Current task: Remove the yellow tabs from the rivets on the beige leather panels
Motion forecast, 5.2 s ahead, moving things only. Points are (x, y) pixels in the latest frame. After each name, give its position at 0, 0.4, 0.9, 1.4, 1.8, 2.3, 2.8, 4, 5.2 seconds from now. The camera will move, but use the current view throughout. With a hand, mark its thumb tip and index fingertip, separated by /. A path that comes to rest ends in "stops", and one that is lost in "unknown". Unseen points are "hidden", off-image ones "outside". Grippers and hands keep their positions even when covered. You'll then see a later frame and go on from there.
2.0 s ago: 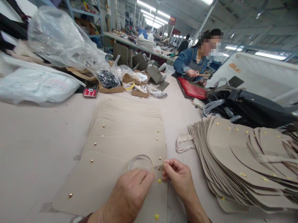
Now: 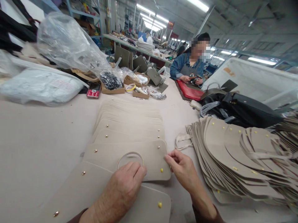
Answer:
roll of yellow tape: (130, 164) (141, 165) (142, 167) (141, 160) (140, 162) (139, 163) (139, 160) (141, 162) (138, 156)
beige leather panel: (127, 154) (126, 156) (126, 156) (126, 156) (126, 156) (126, 156) (125, 159) (120, 164) (120, 164)
yellow tape tab: hidden hidden (153, 177) (163, 161) (159, 159) (159, 160) hidden hidden hidden
left hand: (142, 173)/(143, 179) (147, 179)/(155, 168) (150, 179)/(152, 182) (151, 173)/(151, 180) (147, 178)/(148, 179) (146, 179)/(148, 179) (145, 173)/(148, 176) (149, 174)/(154, 167) (146, 166)/(148, 171)
right hand: (166, 157)/(167, 162) (169, 173)/(165, 171) (161, 179)/(154, 183) (163, 161)/(162, 165) (160, 159)/(159, 163) (162, 162)/(160, 165) (161, 158)/(161, 156) (157, 173)/(153, 177) (162, 163)/(162, 168)

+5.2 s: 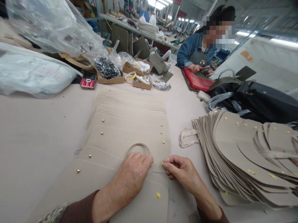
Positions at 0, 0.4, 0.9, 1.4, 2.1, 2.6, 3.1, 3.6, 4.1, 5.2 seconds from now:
roll of yellow tape: (138, 154) (137, 154) (139, 156) (147, 151) (146, 151) (141, 146) (141, 149) (138, 153) (141, 147) (142, 148)
left hand: (146, 165)/(148, 171) (145, 165)/(148, 171) (146, 168)/(149, 173) (156, 166)/(162, 162) (154, 161)/(155, 168) (151, 159)/(152, 164) (146, 161)/(150, 165) (141, 166)/(147, 168) (150, 157)/(158, 144) (150, 159)/(151, 168)
right hand: (164, 163)/(164, 167) (164, 163)/(164, 161) (164, 164)/(162, 167) (167, 162)/(164, 165) (165, 163)/(161, 167) (165, 149)/(164, 154) (163, 150)/(163, 149) (164, 150)/(161, 154) (162, 160)/(160, 157) (156, 153)/(157, 158)

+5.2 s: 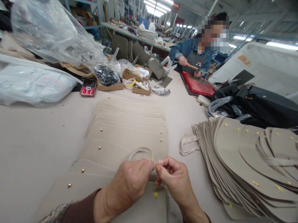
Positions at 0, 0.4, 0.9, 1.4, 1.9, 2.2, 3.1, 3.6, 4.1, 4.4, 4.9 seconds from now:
roll of yellow tape: (141, 159) (135, 149) (136, 151) (135, 152) (139, 151) (141, 156) (141, 149) (139, 151) (139, 152) (139, 148) (142, 153)
yellow tape tab: (154, 162) (161, 160) (157, 160) (157, 161) (156, 173) hidden hidden hidden hidden hidden hidden
left hand: (150, 171)/(151, 181) (144, 162)/(144, 166) (143, 164)/(144, 167) (141, 164)/(145, 168) (147, 163)/(153, 160) (151, 168)/(157, 153) (150, 162)/(151, 168) (146, 164)/(149, 166) (144, 163)/(148, 166) (146, 159)/(150, 162) (152, 165)/(158, 154)
right hand: (155, 164)/(157, 169) (162, 159)/(163, 164) (160, 161)/(158, 164) (161, 163)/(159, 166) (159, 166)/(157, 170) (160, 166)/(153, 163) (163, 149)/(163, 153) (161, 150)/(162, 148) (161, 150)/(159, 154) (159, 161)/(157, 164) (159, 164)/(152, 165)

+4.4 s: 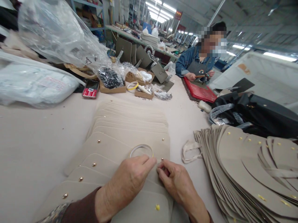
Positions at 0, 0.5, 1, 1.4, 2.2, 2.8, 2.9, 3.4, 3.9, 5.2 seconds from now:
roll of yellow tape: (141, 155) (145, 162) (150, 161) (139, 150) (138, 151) (142, 150) (143, 153) (147, 157) (147, 154) (142, 151)
yellow tape tab: hidden hidden (165, 163) (163, 160) (162, 159) (162, 173) (161, 176) (161, 176) (161, 176) hidden
left hand: (149, 167)/(153, 171) (156, 175)/(162, 164) (157, 173)/(158, 180) (147, 163)/(147, 165) (146, 161)/(147, 165) (149, 162)/(150, 167) (152, 164)/(156, 163) (156, 169)/(160, 165) (155, 165)/(155, 172) (149, 163)/(152, 167)
right hand: (161, 169)/(159, 173) (163, 174)/(156, 175) (166, 163)/(165, 167) (164, 161)/(162, 164) (165, 162)/(164, 164) (163, 170)/(163, 177) (165, 169)/(162, 173) (165, 169)/(159, 173) (164, 156)/(164, 160) (162, 160)/(161, 165)

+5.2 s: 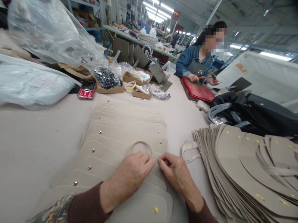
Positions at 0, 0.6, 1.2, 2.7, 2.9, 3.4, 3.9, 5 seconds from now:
roll of yellow tape: (140, 152) (144, 159) (147, 154) (136, 153) (138, 153) (144, 158) (144, 158) (138, 151)
yellow tape tab: hidden hidden hidden hidden hidden (155, 165) (157, 166) (161, 155)
left hand: (147, 164)/(150, 168) (153, 170)/(159, 160) (153, 164)/(155, 171) (145, 162)/(146, 168) (148, 163)/(147, 169) (154, 169)/(162, 155) (152, 166)/(153, 173) (144, 162)/(147, 166)
right hand: (161, 160)/(160, 166) (161, 169)/(154, 171) (163, 158)/(163, 162) (162, 169)/(159, 171) (159, 167)/(159, 172) (165, 169)/(160, 164) (163, 170)/(158, 173) (163, 157)/(162, 160)

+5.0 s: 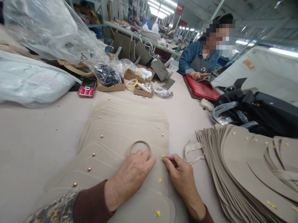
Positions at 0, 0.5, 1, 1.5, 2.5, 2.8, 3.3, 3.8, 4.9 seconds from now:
roll of yellow tape: (140, 152) (142, 149) (145, 156) (146, 155) (138, 146) (138, 147) (139, 149) (144, 153) (142, 145)
yellow tape tab: hidden hidden (163, 170) (165, 170) (160, 156) (161, 157) (161, 175) stops
left hand: (145, 163)/(148, 167) (148, 161)/(151, 165) (155, 167)/(162, 154) (155, 166)/(155, 175) (144, 156)/(146, 162) (145, 157)/(147, 162) (146, 158)/(147, 163) (154, 164)/(162, 151) (149, 159)/(151, 161)
right hand: (165, 158)/(165, 161) (163, 165)/(161, 169) (162, 166)/(156, 165) (161, 164)/(159, 168) (162, 158)/(160, 161) (164, 159)/(165, 160) (162, 160)/(160, 165) (164, 163)/(158, 160) (163, 149)/(162, 152)

